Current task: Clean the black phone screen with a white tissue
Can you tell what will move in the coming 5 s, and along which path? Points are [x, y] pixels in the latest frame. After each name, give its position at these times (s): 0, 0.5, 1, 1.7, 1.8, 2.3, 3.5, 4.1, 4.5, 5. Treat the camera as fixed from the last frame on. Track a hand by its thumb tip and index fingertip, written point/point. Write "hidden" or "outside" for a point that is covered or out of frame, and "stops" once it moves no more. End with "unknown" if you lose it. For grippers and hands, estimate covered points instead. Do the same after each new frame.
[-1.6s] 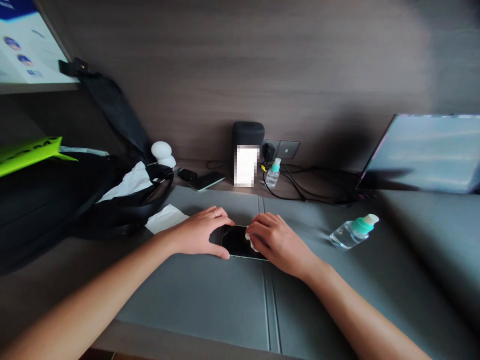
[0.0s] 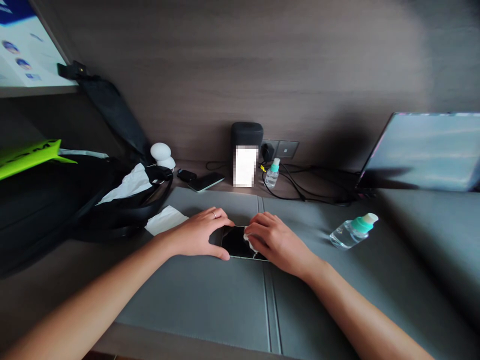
crumpled white tissue: [250, 242] [245, 247] [253, 241] [251, 243] [249, 243] [261, 238] [265, 241] [265, 246] [247, 241] [241, 244]
right hand: [247, 238]/[244, 241] [248, 241]/[246, 245] [249, 237]/[247, 242] [252, 237]/[249, 242] [252, 238]/[249, 242] [257, 234]/[253, 238] [264, 236]/[264, 242] [261, 237]/[263, 244] [248, 237]/[248, 245] [244, 242]/[241, 247]

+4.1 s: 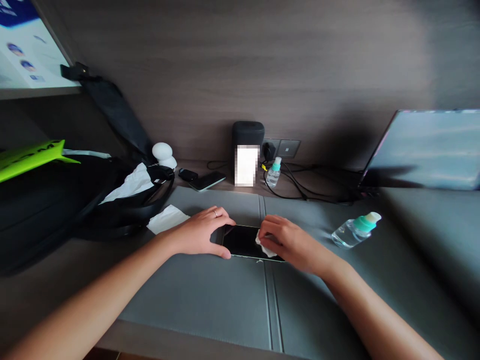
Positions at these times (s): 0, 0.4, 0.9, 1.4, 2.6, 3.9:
crumpled white tissue: [265, 245] [247, 240] [242, 243] [241, 245] [228, 237] [227, 237]
right hand: [262, 236]/[264, 243] [249, 236]/[249, 244] [244, 241]/[242, 246] [243, 242]/[238, 243] [234, 269]/[226, 244] [235, 275]/[226, 245]

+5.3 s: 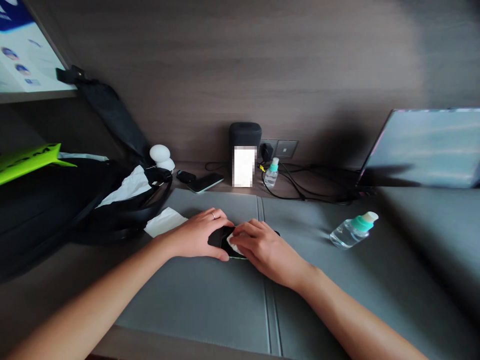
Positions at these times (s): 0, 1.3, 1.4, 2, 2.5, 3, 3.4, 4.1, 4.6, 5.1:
crumpled white tissue: [233, 243] [240, 241] [231, 243] [249, 239] [272, 243] [268, 252] [266, 244] [267, 242] [267, 246] [268, 247]
right hand: [241, 245]/[232, 245] [241, 245]/[233, 244] [240, 247]/[233, 246] [250, 242]/[242, 244] [271, 240]/[266, 243] [268, 243]/[263, 247] [268, 239]/[265, 238] [265, 237]/[266, 243] stops

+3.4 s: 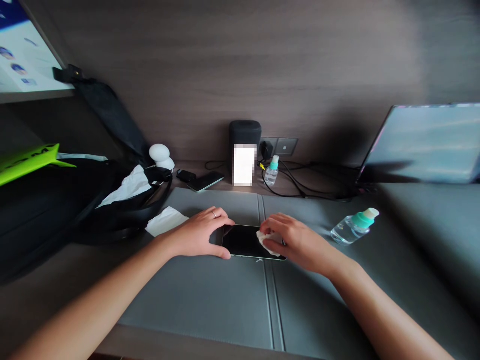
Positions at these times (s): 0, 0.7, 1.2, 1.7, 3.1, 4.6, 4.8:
right hand: [268, 236]/[266, 236] [266, 235]/[267, 240] [264, 238]/[263, 242] [266, 238]/[265, 242] [268, 236]/[267, 239] [271, 261]/[262, 237] [269, 261]/[262, 237]

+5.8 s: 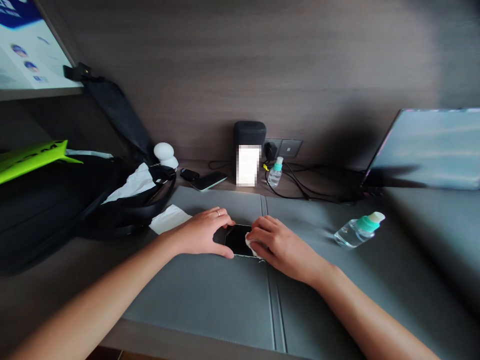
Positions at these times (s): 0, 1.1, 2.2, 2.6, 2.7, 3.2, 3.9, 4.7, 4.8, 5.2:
crumpled white tissue: [251, 243] [265, 240] [264, 247] [265, 247] [264, 245] [261, 238] [261, 242] [264, 239] stops
right hand: [251, 242]/[248, 246] [265, 236]/[265, 243] [261, 240]/[261, 246] [263, 242]/[261, 246] [263, 241]/[262, 245] [271, 242]/[262, 247] [268, 242]/[258, 243] [270, 236]/[260, 234] [271, 236]/[261, 235] [270, 233]/[263, 236]

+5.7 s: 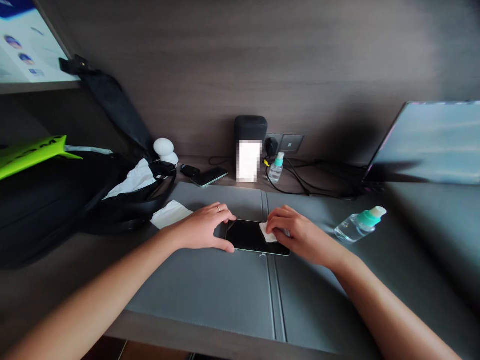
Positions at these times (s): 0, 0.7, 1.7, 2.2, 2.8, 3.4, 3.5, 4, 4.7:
crumpled white tissue: [267, 233] [268, 240] [258, 236] [253, 237] [254, 233] stops
right hand: [274, 230]/[269, 239] [269, 234]/[275, 246] [263, 237]/[261, 244] [259, 236]/[253, 241] [255, 238]/[253, 241] [256, 235]/[253, 237] [256, 235]/[253, 238] [256, 234]/[254, 237] [256, 239]/[251, 241]

